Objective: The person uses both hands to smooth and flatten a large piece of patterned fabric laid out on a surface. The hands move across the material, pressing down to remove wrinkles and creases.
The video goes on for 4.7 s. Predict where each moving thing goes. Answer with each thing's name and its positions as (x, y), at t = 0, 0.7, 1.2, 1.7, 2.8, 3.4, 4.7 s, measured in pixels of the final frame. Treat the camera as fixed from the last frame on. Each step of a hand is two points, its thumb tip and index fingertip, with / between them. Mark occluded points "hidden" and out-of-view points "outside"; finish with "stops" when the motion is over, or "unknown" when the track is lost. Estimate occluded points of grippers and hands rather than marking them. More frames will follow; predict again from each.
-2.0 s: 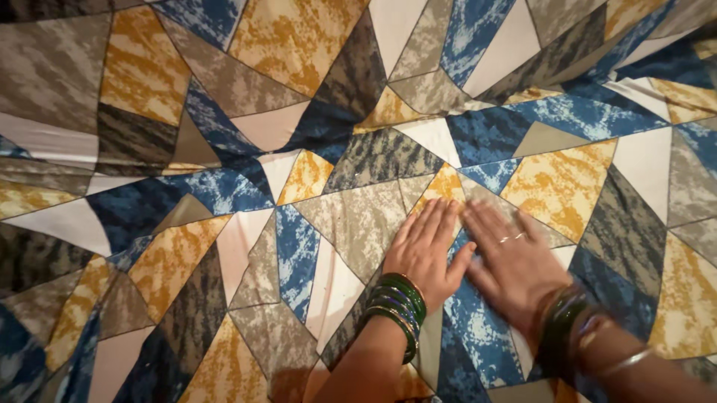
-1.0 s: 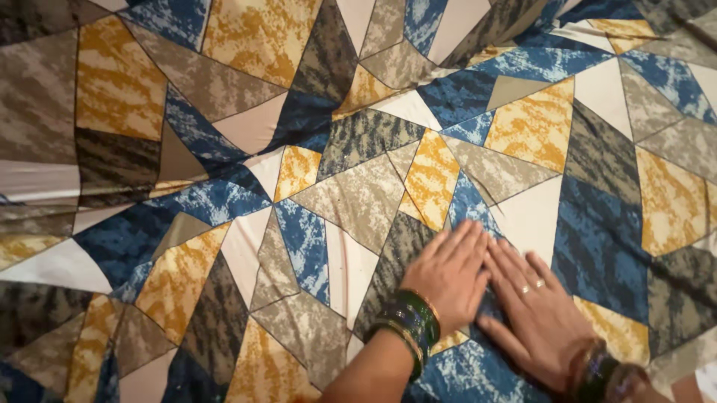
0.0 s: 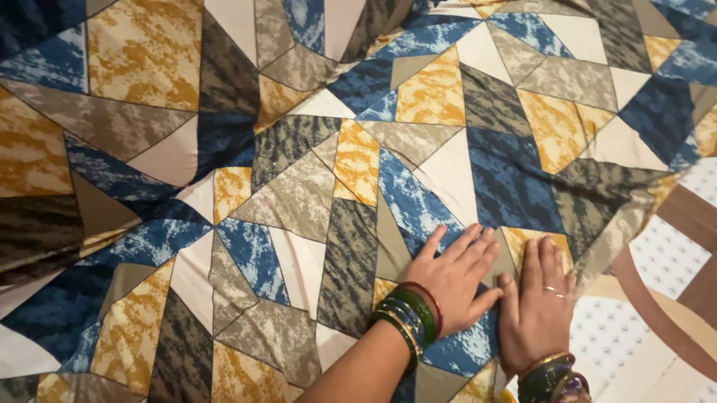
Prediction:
geometric patterned fabric cover: (314, 201) (323, 205) (327, 210) (318, 218) (277, 253) (272, 261) (260, 263)
left hand: (495, 296)/(493, 245) (502, 289)/(507, 274) (503, 295)/(504, 281) (518, 315)/(513, 293) (445, 358)/(452, 311) (428, 361)/(439, 330) (382, 332)/(378, 286)
right hand: (504, 280)/(531, 243) (565, 285)/(573, 291) (575, 324)/(578, 324) (571, 314)/(587, 307) (488, 331)/(493, 329) (471, 357)/(479, 355) (395, 329)/(414, 285)

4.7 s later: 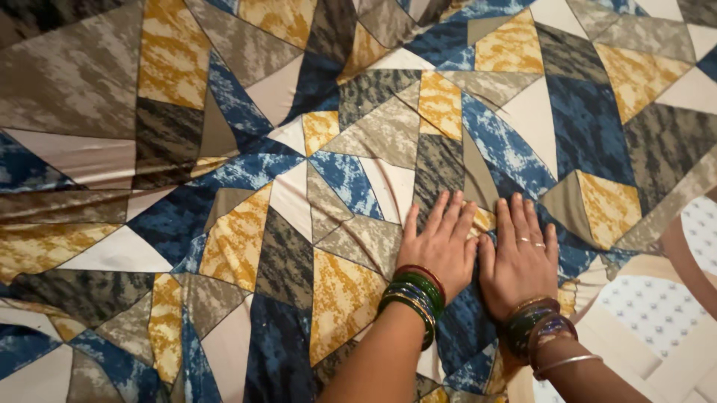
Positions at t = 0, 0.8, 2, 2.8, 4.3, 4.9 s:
geometric patterned fabric cover: (358, 179) (340, 199) (267, 204) (229, 222) (187, 181) (177, 205)
left hand: (472, 241)/(468, 202) (473, 239)/(469, 201) (359, 293)/(359, 239) (283, 287)/(277, 244) (214, 227)/(204, 195) (201, 277)/(196, 251)
right hand: (485, 240)/(502, 201) (486, 239)/(502, 200) (410, 214)/(440, 178) (312, 226)/(322, 186) (229, 233)/(214, 202) (190, 274)/(175, 233)

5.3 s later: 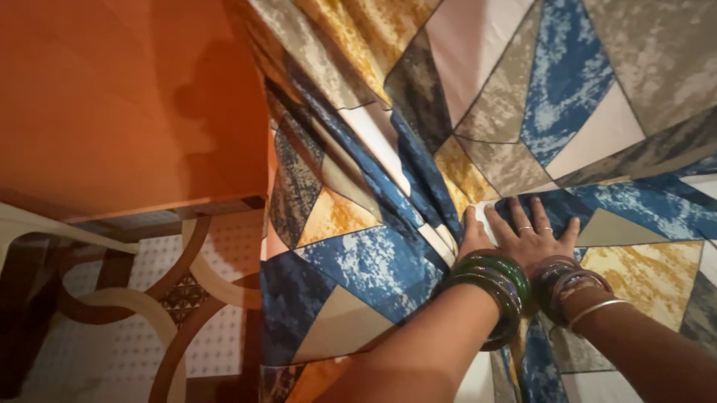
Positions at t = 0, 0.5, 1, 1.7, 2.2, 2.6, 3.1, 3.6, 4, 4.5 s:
geometric patterned fabric cover: (499, 190) (492, 192) (505, 222) (527, 294) (525, 317) (522, 335) (536, 352) (542, 393) outside (547, 385)
left hand: (510, 269)/(500, 237) (493, 263)/(486, 228) (483, 339)/(509, 286) outside/(534, 377) outside outside outside outside outside outside
right hand: (484, 263)/(488, 208) (476, 246)/(487, 203) (500, 324)/(489, 273) outside outside outside outside outside outside outside

